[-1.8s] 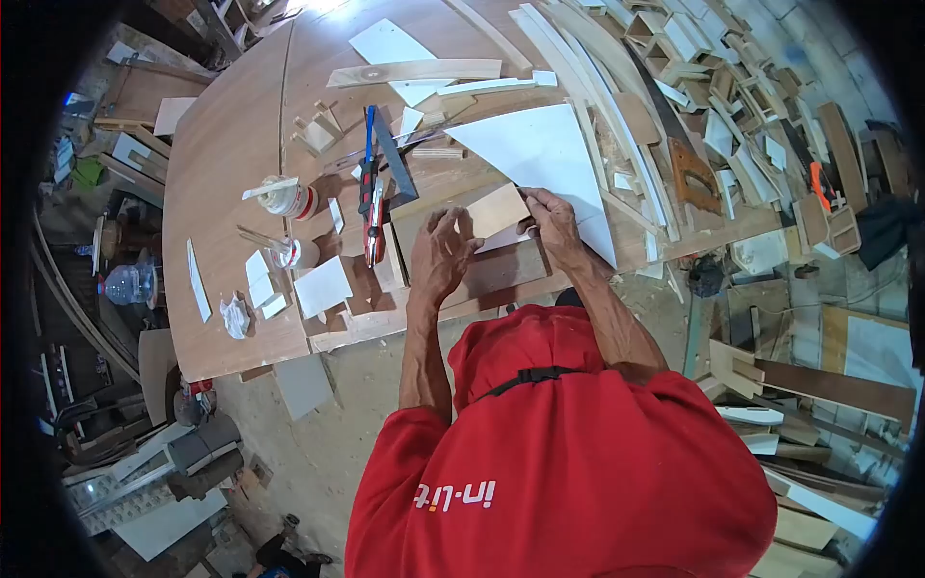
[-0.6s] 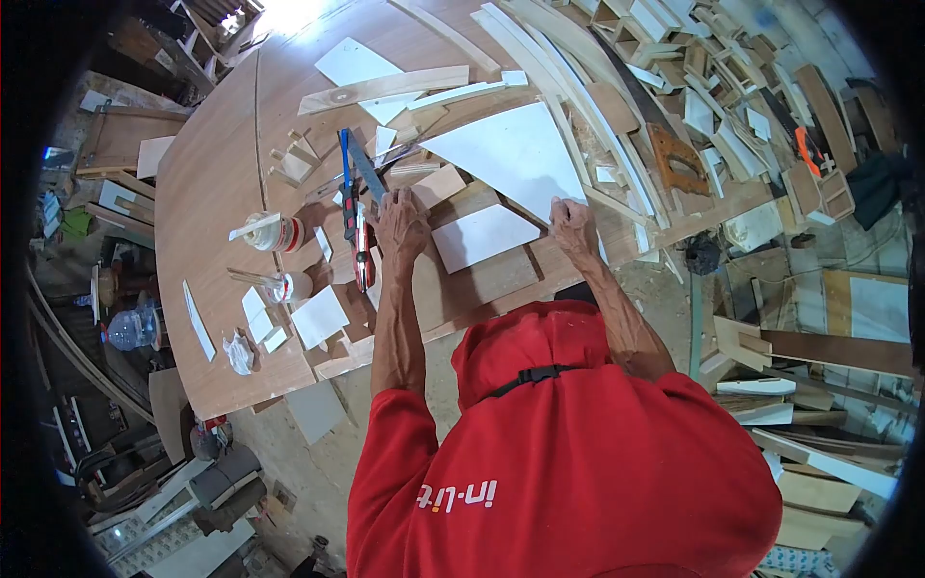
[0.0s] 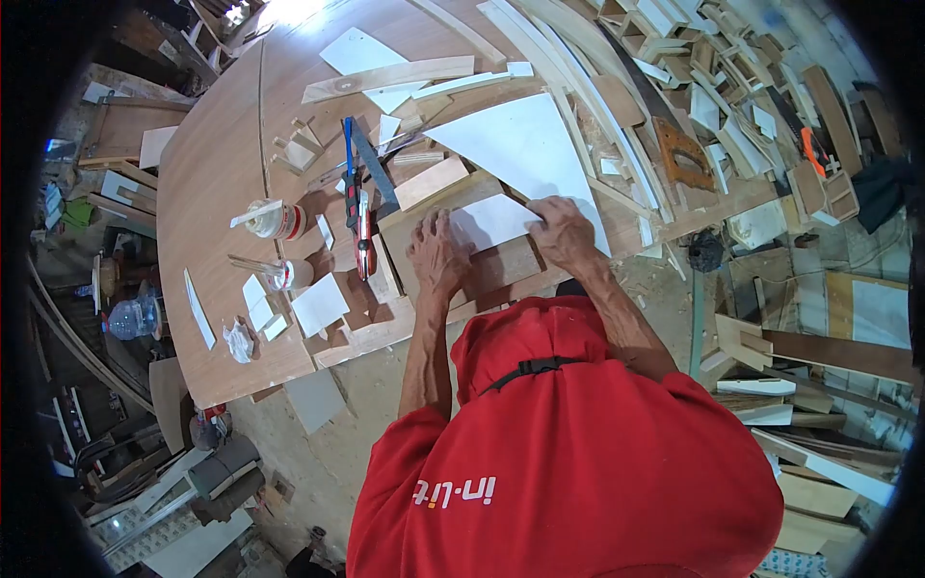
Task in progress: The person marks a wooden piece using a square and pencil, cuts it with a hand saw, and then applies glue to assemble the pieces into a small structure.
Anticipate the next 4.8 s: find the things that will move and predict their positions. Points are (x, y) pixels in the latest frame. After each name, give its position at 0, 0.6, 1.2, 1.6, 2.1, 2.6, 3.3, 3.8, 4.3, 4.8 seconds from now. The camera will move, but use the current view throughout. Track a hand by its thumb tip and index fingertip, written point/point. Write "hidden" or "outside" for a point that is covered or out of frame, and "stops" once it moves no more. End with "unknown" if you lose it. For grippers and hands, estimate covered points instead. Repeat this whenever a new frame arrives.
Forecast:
metal try square: (376, 169) (376, 169) (376, 169) (376, 169) (376, 169) (362, 147) (361, 145) (357, 141) (350, 144) (343, 148)
left hand: (465, 244)/(442, 211) (462, 230)/(458, 205) (371, 234)/(357, 225) (372, 229)/(359, 221) (379, 213)/(365, 202) (384, 168)/(361, 169) (387, 175)/(371, 174) (387, 170)/(376, 175) (378, 167)/(371, 171) (361, 157)/(360, 154)
right hand: (533, 223)/(536, 209) (536, 225)/(534, 210) (545, 215)/(547, 213) (556, 213)/(560, 219) (538, 215)/(536, 220) (520, 227)/(526, 216) (516, 224)/(519, 217) (509, 221)/(508, 214) (507, 220)/(517, 212) (501, 226)/(504, 216)

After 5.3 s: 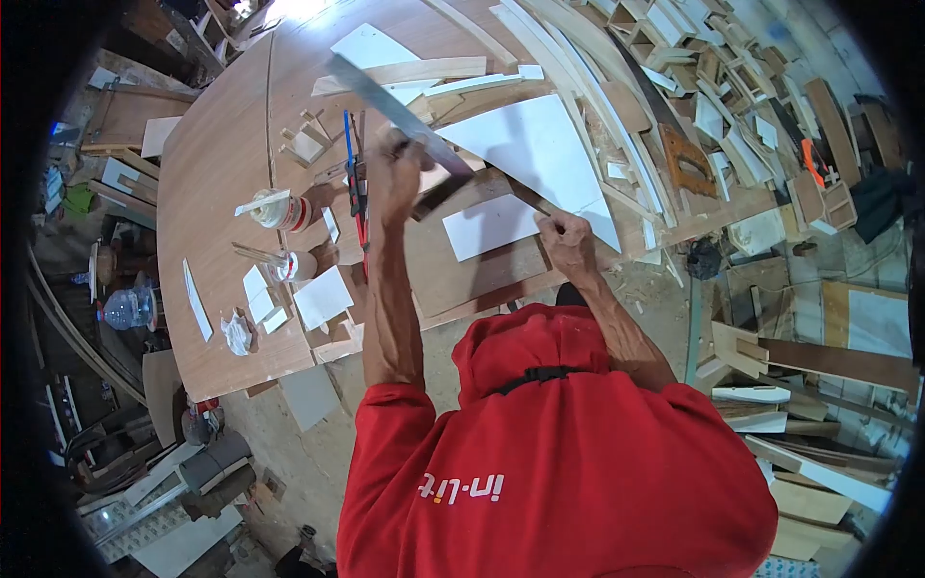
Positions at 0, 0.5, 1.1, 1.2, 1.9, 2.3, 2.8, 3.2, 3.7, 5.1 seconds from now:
small white panel with a slanted end: (490, 227) (509, 222) (507, 235) (503, 235) (514, 235) stops
metal try square: (409, 123) (578, 180) (600, 211) (591, 223) (560, 241) (530, 240) (533, 239) (584, 217) (575, 207) (522, 209)
large white triangular sheet: (535, 147) (535, 147) (535, 147) (535, 147) (535, 147) (535, 147) (535, 147) (549, 137) (547, 127) (547, 127)
left hand: (422, 136)/(428, 138) (501, 225)/(489, 193) (477, 234)/(482, 220) (478, 236)/(480, 221) (507, 264)/(491, 216) (503, 259)/(496, 227) (522, 268)/(496, 226) (509, 258)/(492, 227) (493, 265)/(495, 230) (515, 280)/(499, 229)
right hand: (533, 225)/(543, 228) (581, 240)/(572, 240) (599, 264)/(596, 257) (597, 275)/(593, 266) (584, 289)/(571, 287) (552, 280)/(549, 279) (552, 285)/(551, 287) (597, 231)/(593, 234) (584, 223)/(579, 228) (546, 256)/(550, 250)

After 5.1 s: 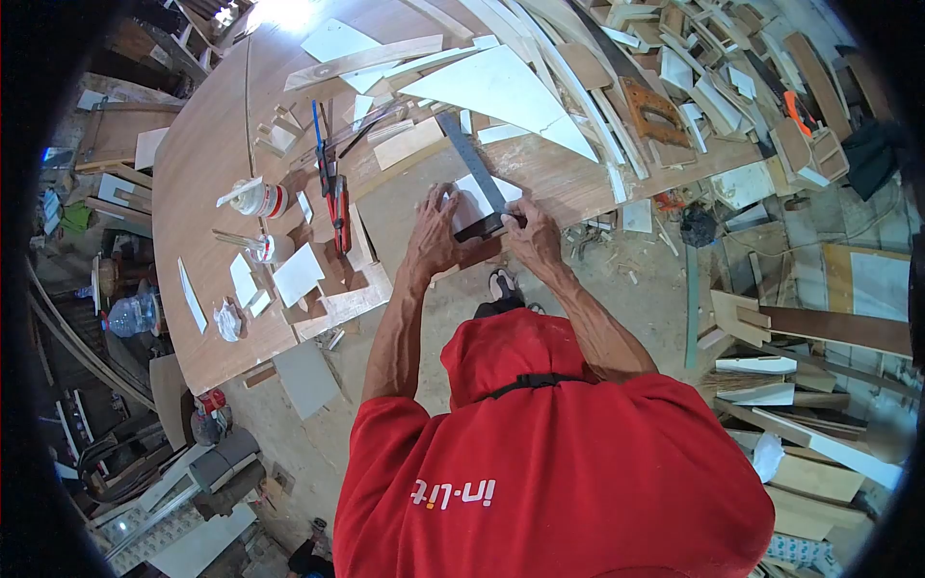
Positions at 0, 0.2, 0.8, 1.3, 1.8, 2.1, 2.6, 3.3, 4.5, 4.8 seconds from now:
metal try square: (477, 169) (475, 171) (474, 170) (471, 173) (470, 172) (468, 172) (469, 173) (468, 175) (459, 166) (459, 165)
left hand: (478, 242)/(458, 193) (477, 245)/(452, 186) (469, 252)/(454, 198) (462, 249)/(454, 197) (460, 249)/(457, 194) (461, 252)/(462, 199) (462, 255)/(470, 200) (466, 252)/(474, 199) (493, 238)/(473, 196) (492, 235)/(472, 196)
right hand: (506, 215)/(512, 210) (501, 221)/(508, 210) (498, 225)/(507, 212) (499, 227)/(504, 213) (499, 227)/(503, 211) (499, 228)/(502, 212) (497, 229)/(502, 213) (496, 230)/(502, 213) (498, 229)/(485, 209) (499, 230)/(486, 208)

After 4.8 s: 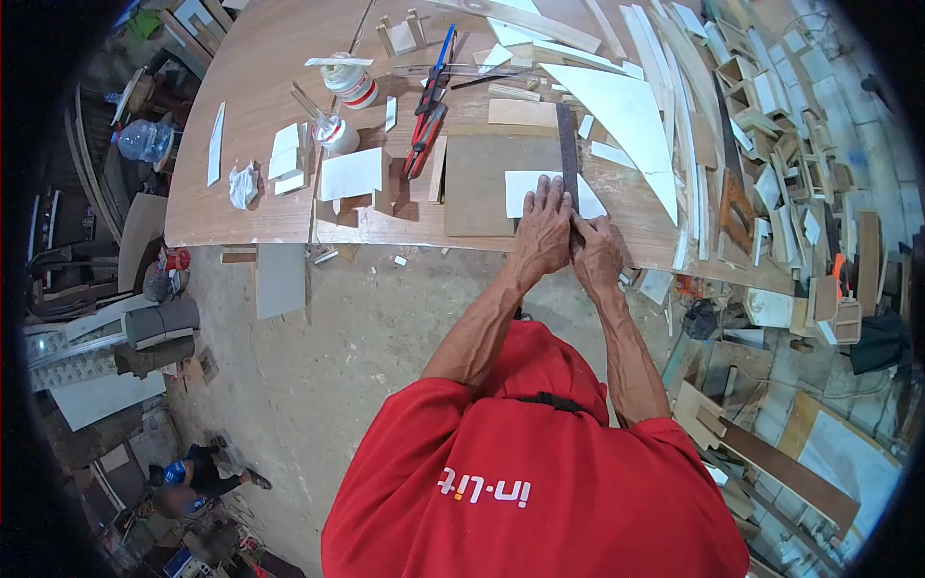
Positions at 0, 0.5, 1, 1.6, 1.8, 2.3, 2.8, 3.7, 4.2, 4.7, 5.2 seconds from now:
metal try square: (568, 160) (569, 161) (570, 162) (567, 149) (566, 126) (567, 153) (567, 153) (569, 161) (567, 155) (568, 155) (564, 148)
left hand: (563, 237)/(564, 194) (565, 241)/(566, 194) (560, 246)/(567, 193) (573, 251)/(572, 192) (566, 243)/(568, 196) (564, 239)/(565, 191) (560, 245)/(562, 200) (552, 244)/(566, 191) (553, 242)/(560, 202) (570, 227)/(573, 193) (573, 219)/(571, 183)
right hand: (572, 236)/(571, 212) (575, 238)/(570, 212) (574, 238)/(572, 215) (561, 175)/(571, 181) (527, 136)/(536, 137) (464, 114)/(471, 110) (517, 128)/(523, 124) (644, 177)/(650, 147) (499, 157)/(488, 139) (449, 166)/(440, 148) (443, 158)/(446, 125)

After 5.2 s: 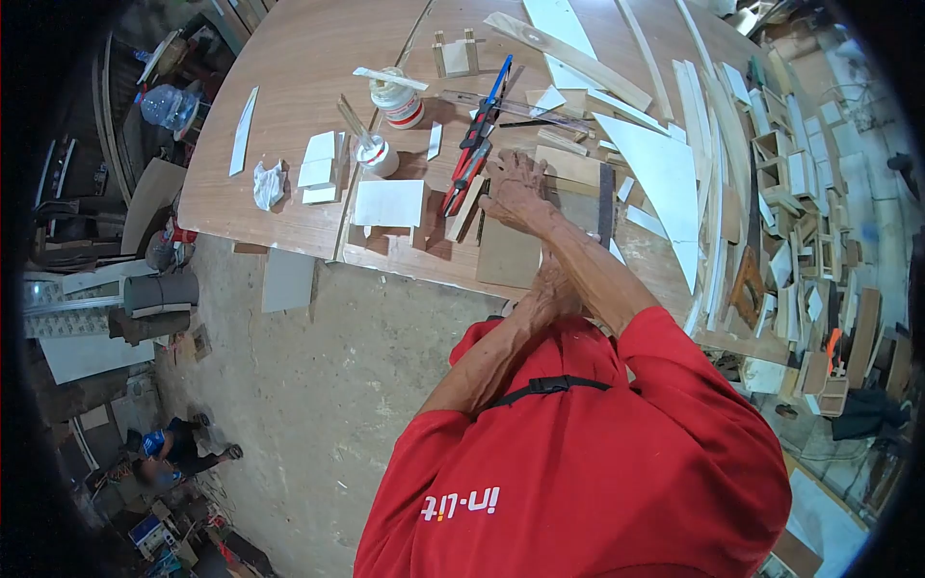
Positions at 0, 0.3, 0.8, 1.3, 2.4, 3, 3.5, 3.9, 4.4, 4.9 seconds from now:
dark pencil: (480, 227) (480, 227) (480, 227) hidden (464, 275) (544, 277) (613, 279) (665, 282) (661, 299) (651, 282)
left hand: (602, 284)/(606, 249) (598, 290)/(603, 253) (597, 281)/(605, 251) (594, 282)/(599, 253) (597, 292)/(600, 252) (593, 295)/(599, 252) (581, 302)/(601, 255) (586, 307)/(603, 257) (584, 302)/(598, 255) (584, 296)/(599, 257)
right hand: (485, 201)/(491, 165) (483, 208)/(489, 174) (477, 221)/(485, 191) (479, 262)/(478, 242) (474, 255)/(484, 225) (464, 286)/(463, 284) (447, 261)/(448, 251) (696, 260)/(670, 264) (651, 288)/(642, 284) (641, 274)/(633, 266)

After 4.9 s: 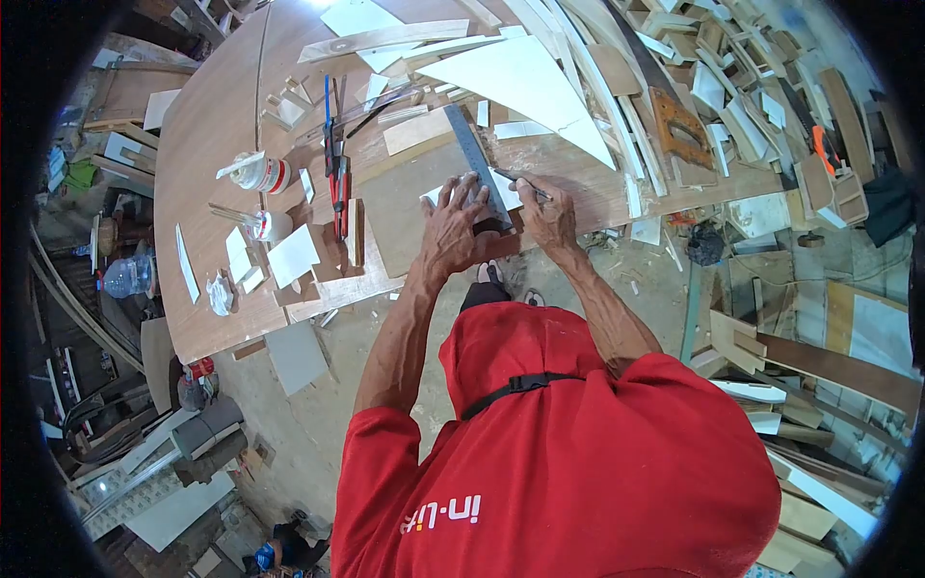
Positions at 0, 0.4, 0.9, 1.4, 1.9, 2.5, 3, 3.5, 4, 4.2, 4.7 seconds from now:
metal try square: (476, 159) (477, 159) (477, 163) (481, 170) (484, 177) (424, 168) (396, 159) (383, 154) (350, 139) stops
dark pencil: (522, 185) (520, 184) (519, 195) (539, 232) (568, 222) (590, 226) (577, 213) (491, 173) (374, 181) (350, 166) hidden
left hand: (492, 237)/(486, 192) (492, 236)/(488, 194) (492, 239)/(487, 192) (492, 236)/(485, 189) (509, 242)/(495, 216) (444, 229)/(440, 207) (410, 212)/(407, 191) (398, 209)/(398, 186) (389, 259)/(374, 240) (389, 267)/(374, 255) (407, 241)/(399, 233)
right hand: (523, 183)/(516, 180) (517, 184)/(511, 176) (518, 192)/(513, 186) (536, 230)/(532, 223) (568, 221)/(561, 209) (591, 222)/(582, 220) (571, 205)/(570, 210) (484, 176)/(483, 180) (365, 155)/(375, 159) (345, 167)/(360, 166) (427, 133)/(442, 134)

